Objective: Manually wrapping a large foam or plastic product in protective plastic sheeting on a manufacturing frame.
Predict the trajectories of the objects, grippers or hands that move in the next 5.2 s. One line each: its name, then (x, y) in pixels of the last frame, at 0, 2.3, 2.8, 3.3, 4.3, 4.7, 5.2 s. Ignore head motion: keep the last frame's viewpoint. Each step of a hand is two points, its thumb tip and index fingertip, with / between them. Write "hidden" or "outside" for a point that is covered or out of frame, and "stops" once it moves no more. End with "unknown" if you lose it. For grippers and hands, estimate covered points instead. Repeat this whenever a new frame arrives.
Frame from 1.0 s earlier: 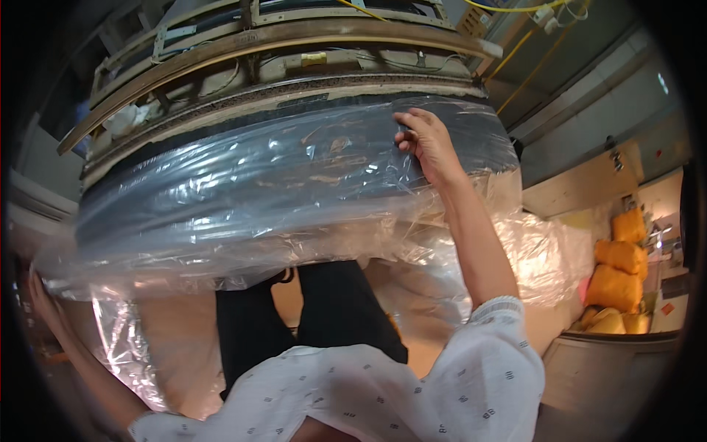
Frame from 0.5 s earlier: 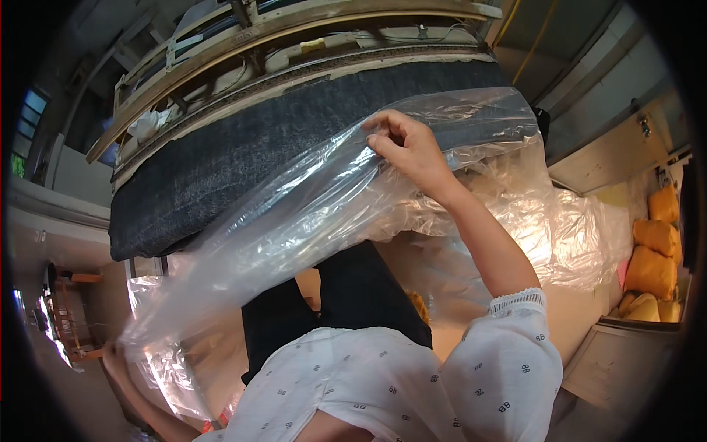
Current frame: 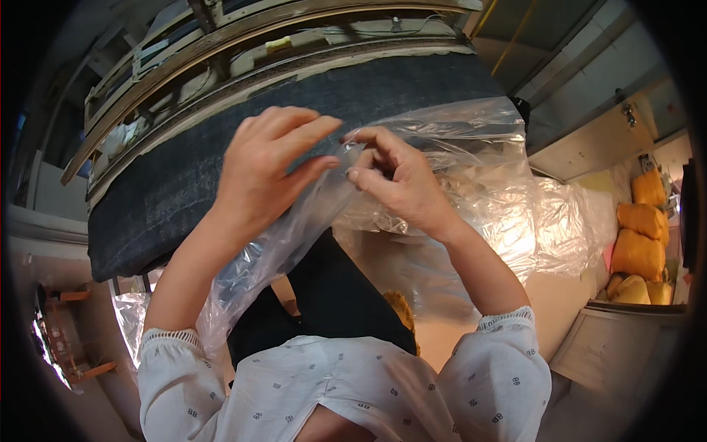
clear plastic sheet: (331, 193) (343, 182) (343, 187) (312, 194) (188, 225) (166, 256) (158, 249)
right hand: (357, 175)/(352, 149) (476, 77)/(485, 68) (485, 84)/(489, 75) (479, 79)/(484, 63) (220, 88)/(219, 85) (115, 239)/(108, 229) (93, 209)/(98, 209)

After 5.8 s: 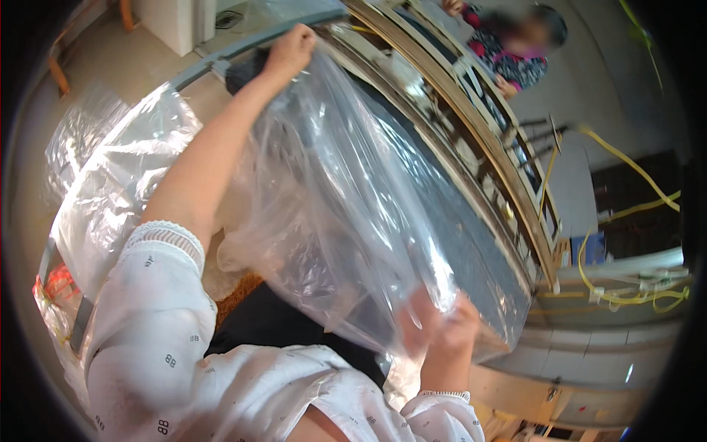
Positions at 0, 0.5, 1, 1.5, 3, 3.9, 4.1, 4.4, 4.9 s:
clear plastic sheet: (353, 204) (442, 318) (423, 279) (421, 270) (401, 242) (380, 225) (379, 219) (412, 236) (434, 279)
left hand: (313, 38)/(311, 37) (296, 37)/(294, 31) (214, 29)/(211, 25) (204, 22)/(203, 14) (272, 35)/(269, 33) (307, 24)/(300, 25) (294, 16)/(293, 21) (273, 19)/(272, 18) (409, 132)/(411, 123)
right hand: (432, 320)/(420, 310) (518, 415)/(526, 403) (511, 325)/(526, 325) (523, 301)/(532, 297) (525, 293)/(527, 292) (534, 291)/(532, 296) (536, 290)/(533, 293) (529, 286)/(530, 288) (494, 304)/(506, 295)

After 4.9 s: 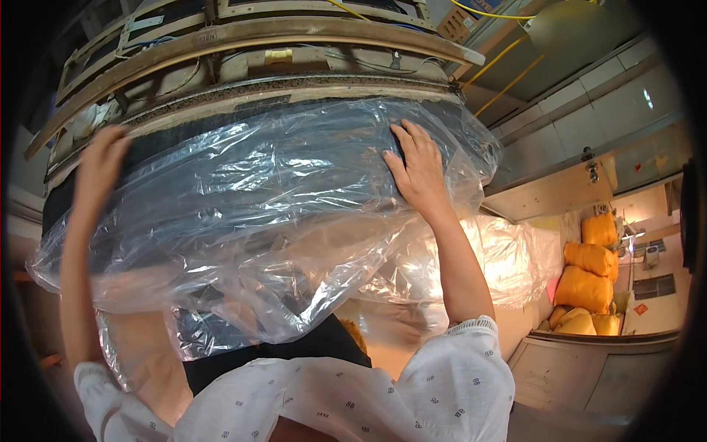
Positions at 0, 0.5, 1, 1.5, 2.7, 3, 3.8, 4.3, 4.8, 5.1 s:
clear plastic sheet: (276, 210) (293, 227) (242, 237) (242, 232) (244, 225) (239, 229) (227, 215) (220, 205) (225, 201) (217, 227)
left hand: (112, 147)/(113, 135) (200, 184)/(191, 187) (91, 248)/(87, 252) (89, 238)/(85, 245) unknown
right hand: (388, 156)/(397, 128) (417, 128)/(431, 112) (356, 159)/(363, 130) (374, 134)/(381, 131) (363, 137)/(367, 117) (363, 120)/(366, 108) (379, 77)/(381, 76) (379, 72)/(394, 75) (388, 69)/(394, 81) (350, 118)/(371, 113)

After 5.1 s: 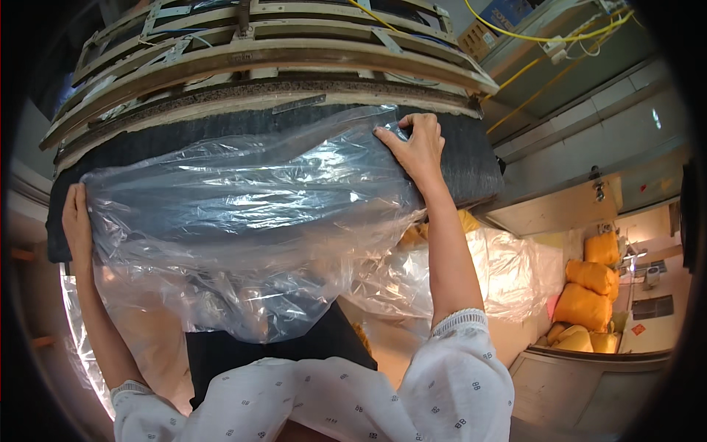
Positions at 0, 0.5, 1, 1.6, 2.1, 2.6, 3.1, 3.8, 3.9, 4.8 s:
clear plastic sheet: (249, 221) (245, 203) (201, 209) (266, 228) (250, 253) (276, 215) (281, 214) (256, 187) (252, 181) (329, 136)
clear plastic sheet: hidden hidden hidden hidden (503, 285) (503, 285) (503, 285) (459, 281) (458, 281) (498, 303)
left hand: (78, 188)/(78, 184) (329, 274)/(328, 251) (59, 306)/(57, 289) (243, 314)/(254, 277) (47, 157)/(46, 150) (48, 215)/(43, 212) unknown
right hand: (384, 130)/(403, 127) (395, 132)/(406, 133) (344, 194)/(345, 184) (336, 282)/(329, 268) (466, 279)/(461, 276) (470, 146)/(486, 139) (452, 140)/(464, 127) (433, 245)/(434, 255) (426, 257)/(431, 268) (452, 300)/(453, 296)

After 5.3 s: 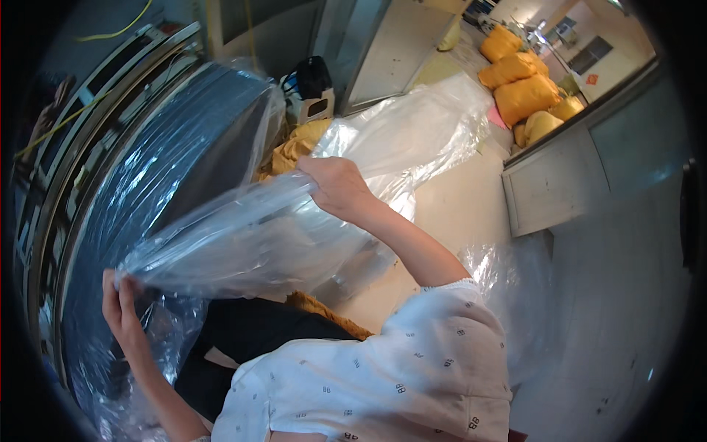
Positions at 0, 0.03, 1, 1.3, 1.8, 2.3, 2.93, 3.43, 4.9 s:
clear plastic sheet: (309, 210) (296, 213) (160, 375) (146, 380) (133, 375) (124, 409) (121, 404) (130, 383) (150, 273)
left hand: (125, 286)/(132, 278) (120, 286)/(125, 276) (119, 408)/(108, 405) (93, 351)/(92, 349) (71, 332)/(72, 331) (62, 369)/(63, 371) (89, 412)/(90, 414) (83, 409)/(82, 408) unknown
right hand: (308, 193)/(297, 180) (300, 198)/(285, 184) (123, 342)/(97, 323) (124, 346)/(91, 315) (125, 346)/(90, 311) (107, 335)/(104, 330) (117, 278)/(119, 272) (179, 289)/(183, 288) (174, 159)/(167, 137)

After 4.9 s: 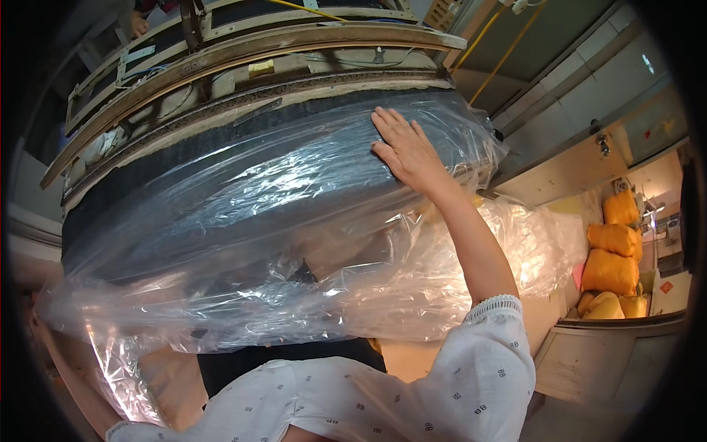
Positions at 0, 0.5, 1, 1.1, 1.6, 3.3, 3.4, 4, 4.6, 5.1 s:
clear plastic sheet: (282, 232) (272, 244) (217, 236) (212, 234) (214, 223) (294, 221) (293, 221) (250, 237) (255, 262) (223, 235)
right hand: (377, 146)/(379, 117) (375, 108)/(375, 99) (460, 75)/(464, 70) (454, 84)/(456, 80) (450, 72)/(455, 73) (432, 134)/(447, 118) (440, 132)/(456, 118) (352, 159)/(355, 125) (328, 118)/(326, 110) (371, 77)/(375, 75)

